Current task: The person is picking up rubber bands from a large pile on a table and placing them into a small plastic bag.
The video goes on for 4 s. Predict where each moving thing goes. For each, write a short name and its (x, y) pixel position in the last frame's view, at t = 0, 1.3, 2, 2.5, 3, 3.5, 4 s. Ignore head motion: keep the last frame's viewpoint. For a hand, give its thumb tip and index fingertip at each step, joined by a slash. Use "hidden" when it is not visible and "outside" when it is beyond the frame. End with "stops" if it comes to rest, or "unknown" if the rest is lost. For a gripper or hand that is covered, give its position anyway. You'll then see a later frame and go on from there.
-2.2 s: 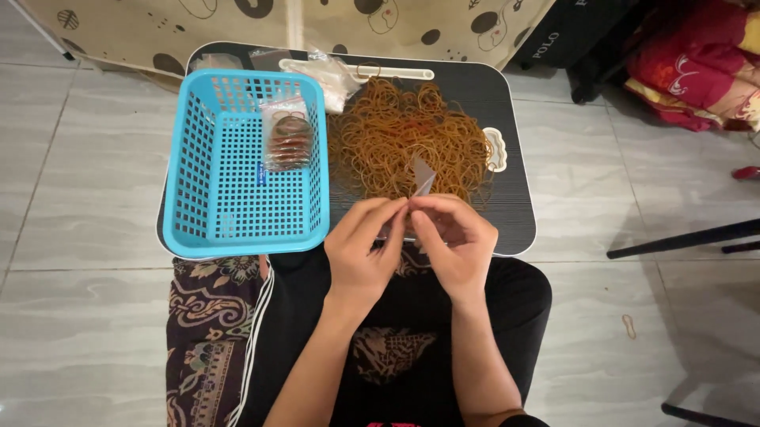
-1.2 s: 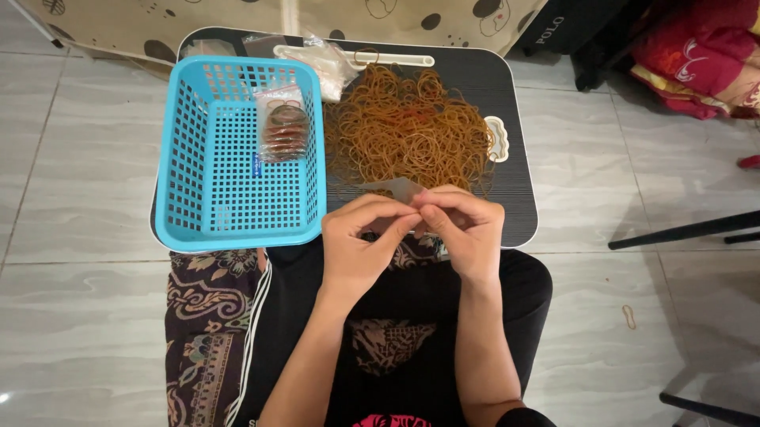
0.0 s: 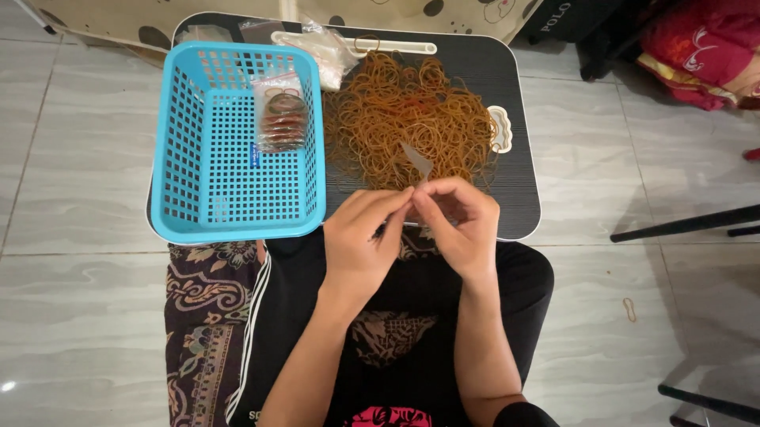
small clear plastic bag: (418, 164) (397, 172) (417, 211) (420, 217) (433, 233) (316, 212) (260, 216)
left hand: (407, 199)/(416, 194) (402, 209)/(400, 209) (386, 194)/(388, 201) (423, 232)/(398, 190) (452, 244)/(443, 197) (328, 236)/(326, 181) (274, 237)/(273, 184)
right hand: (414, 192)/(414, 194) (432, 187)/(441, 190) (441, 212)/(459, 215) (447, 216)/(460, 216) (446, 218)/(455, 222) (429, 165)/(442, 134) (440, 96)/(421, 91)

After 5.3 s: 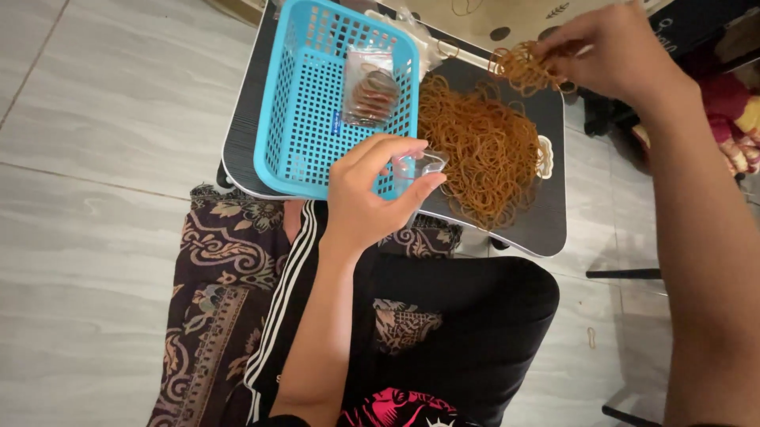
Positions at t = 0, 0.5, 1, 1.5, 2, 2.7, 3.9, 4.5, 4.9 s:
small clear plastic bag: (418, 168) (427, 171) (417, 169) (429, 184) (479, 217) (495, 223) (462, 205) (488, 224) (469, 226)
thin tan rubber band: hidden hidden (393, 270) (436, 249) (501, 218) (498, 216) hidden hidden hidden
left hand: (441, 178)/(427, 150) (451, 183)/(435, 150) (440, 183)/(427, 150) (459, 213)/(439, 154) (512, 247)/(489, 185) (515, 243)/(513, 194) (494, 234)/(507, 224) (520, 224)/(505, 207) (440, 175)/(491, 177)
right hand: (549, 65)/(536, 47) (518, 110)/(514, 83) (455, 252)/(457, 259) (398, 272)/(396, 271) (513, 207)/(514, 206) (506, 214)/(506, 207) (493, 219)/(503, 197) (502, 224)/(520, 192) (530, 221)/(542, 200)

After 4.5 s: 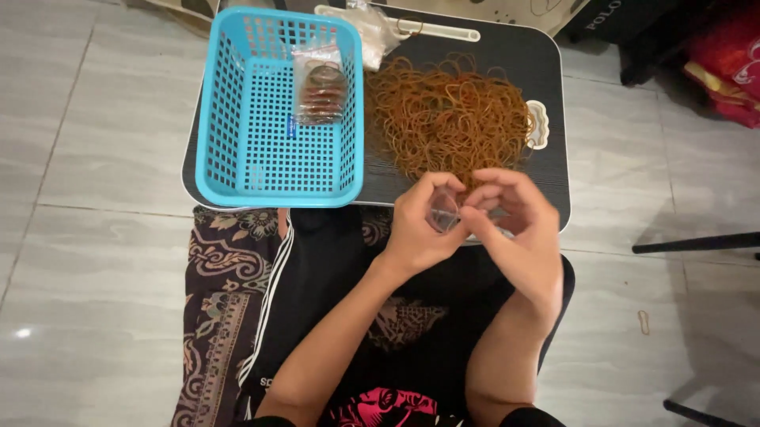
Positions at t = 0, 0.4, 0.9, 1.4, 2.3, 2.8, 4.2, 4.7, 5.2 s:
small clear plastic bag: (444, 213) (423, 218) (432, 231) (449, 237) (449, 231) (455, 231) (449, 216) stops
left hand: (478, 210)/(462, 192) (379, 168)/(445, 161) (459, 219)/(480, 204) (483, 274)/(487, 206) (490, 257)/(473, 227) (479, 250)/(477, 214) (468, 222)/(462, 203) (481, 231)/(470, 191) (480, 225)/(468, 201)
right hand: (461, 211)/(477, 174) (491, 204)/(503, 180) (449, 221)/(447, 201) (473, 226)/(465, 231) (472, 229)/(463, 233) (469, 222)/(462, 226) (463, 219)/(476, 205) (465, 204)/(474, 208) (463, 207)/(472, 209)

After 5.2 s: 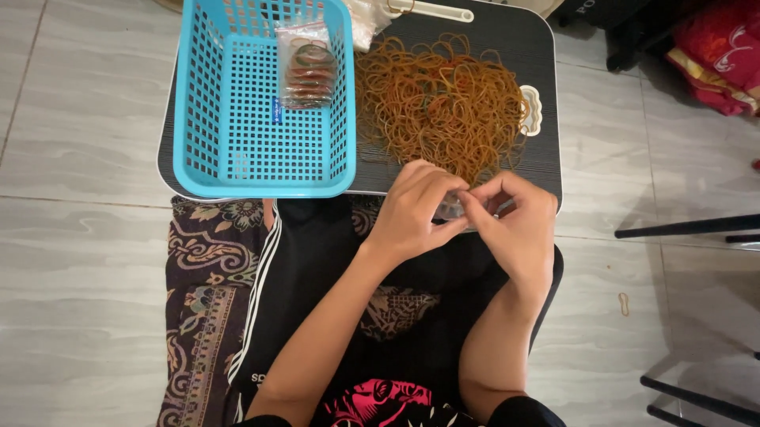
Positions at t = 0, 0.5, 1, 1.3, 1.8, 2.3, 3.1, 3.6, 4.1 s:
small clear plastic bag: (450, 206) (452, 210) (444, 209) (437, 206) (431, 194) (430, 189) (432, 193) (428, 192) (416, 185)
tan rubber band: hidden hidden hidden hidden hidden hidden (477, 178) (442, 187) hidden
left hand: (477, 213)/(467, 188) (474, 213)/(465, 183) (461, 205)/(460, 176) (451, 199)/(455, 181) (464, 191)/(446, 181) (465, 192)/(442, 180) (474, 200)/(443, 177) (461, 184)/(439, 177) (463, 186)/(426, 172)
right hand: (460, 195)/(470, 196) (463, 195)/(469, 190) (428, 237)/(436, 214) (419, 251)/(429, 213) (481, 196)/(488, 187) (473, 74)/(470, 55) (477, 166)/(488, 177) (449, 178)/(456, 191) (495, 151)/(485, 169)

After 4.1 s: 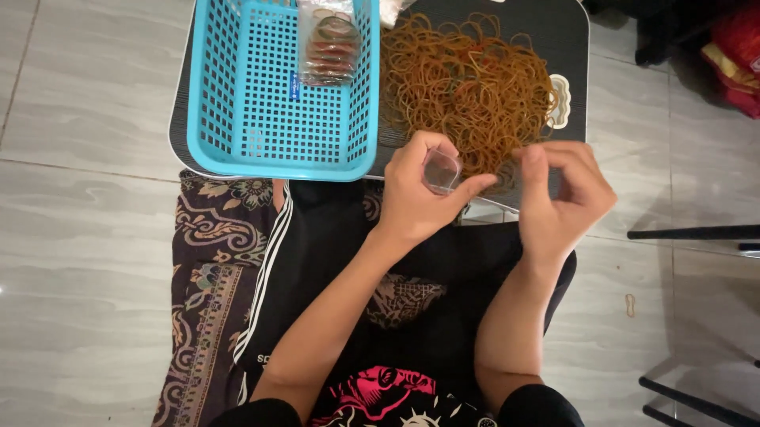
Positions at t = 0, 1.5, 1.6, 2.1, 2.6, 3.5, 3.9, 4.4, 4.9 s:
small clear plastic bag: (441, 172) (441, 166) (441, 168) (441, 171) (443, 174) (422, 158) (418, 156) stops
dark green rubber band: hidden (532, 117) (540, 108) (519, 139) (454, 173) (418, 165) stops
red rubber band: hidden hidden hidden hidden hidden hidden (507, 191) (514, 177) (506, 146)
left hand: (490, 177)/(452, 159) (484, 170)/(450, 155) (485, 170)/(450, 156) (490, 179)/(453, 158) (479, 170)/(448, 156) (467, 160)/(438, 148) (463, 149)/(436, 145) (459, 149)/(433, 145) (455, 146)/(435, 145)
right hand: (528, 140)/(514, 159) (544, 117)/(550, 119) (553, 117)/(560, 118) (534, 134)/(544, 138) (466, 171)/(479, 171) (543, 177)/(550, 172) (513, 196)/(517, 194) (524, 176)/(521, 171) (510, 138)/(519, 138)

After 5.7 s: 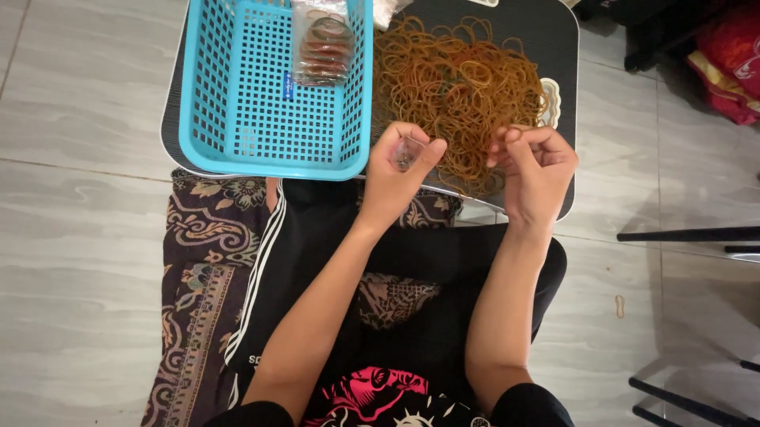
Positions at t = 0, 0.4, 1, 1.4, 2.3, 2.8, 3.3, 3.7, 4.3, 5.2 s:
small clear plastic bag: (406, 153) (415, 161) (415, 164) (402, 162) (409, 163) (447, 188) (438, 179) (443, 185) stops
red rubber band: (499, 138) (491, 138) (465, 165) (478, 159) (496, 171) (492, 167) (479, 165) (473, 171) (480, 187) (481, 190)
left hand: (441, 142)/(426, 144) (458, 155)/(442, 150) (451, 149)/(446, 146) (432, 141)/(431, 144) (437, 143)/(444, 139) (487, 187)/(481, 180) (472, 174)/(470, 171) (475, 182)/(473, 182) (479, 195)/(476, 192) (475, 195)/(474, 193)
right hand: (508, 133)/(512, 144) (499, 144)/(512, 158) (469, 167)/(486, 173) (491, 163)/(512, 173) (508, 162)/(526, 168) (507, 156)/(525, 161) (487, 158)/(507, 160) (472, 174)/(471, 166) (483, 183)/(487, 191) (480, 193)/(491, 189)

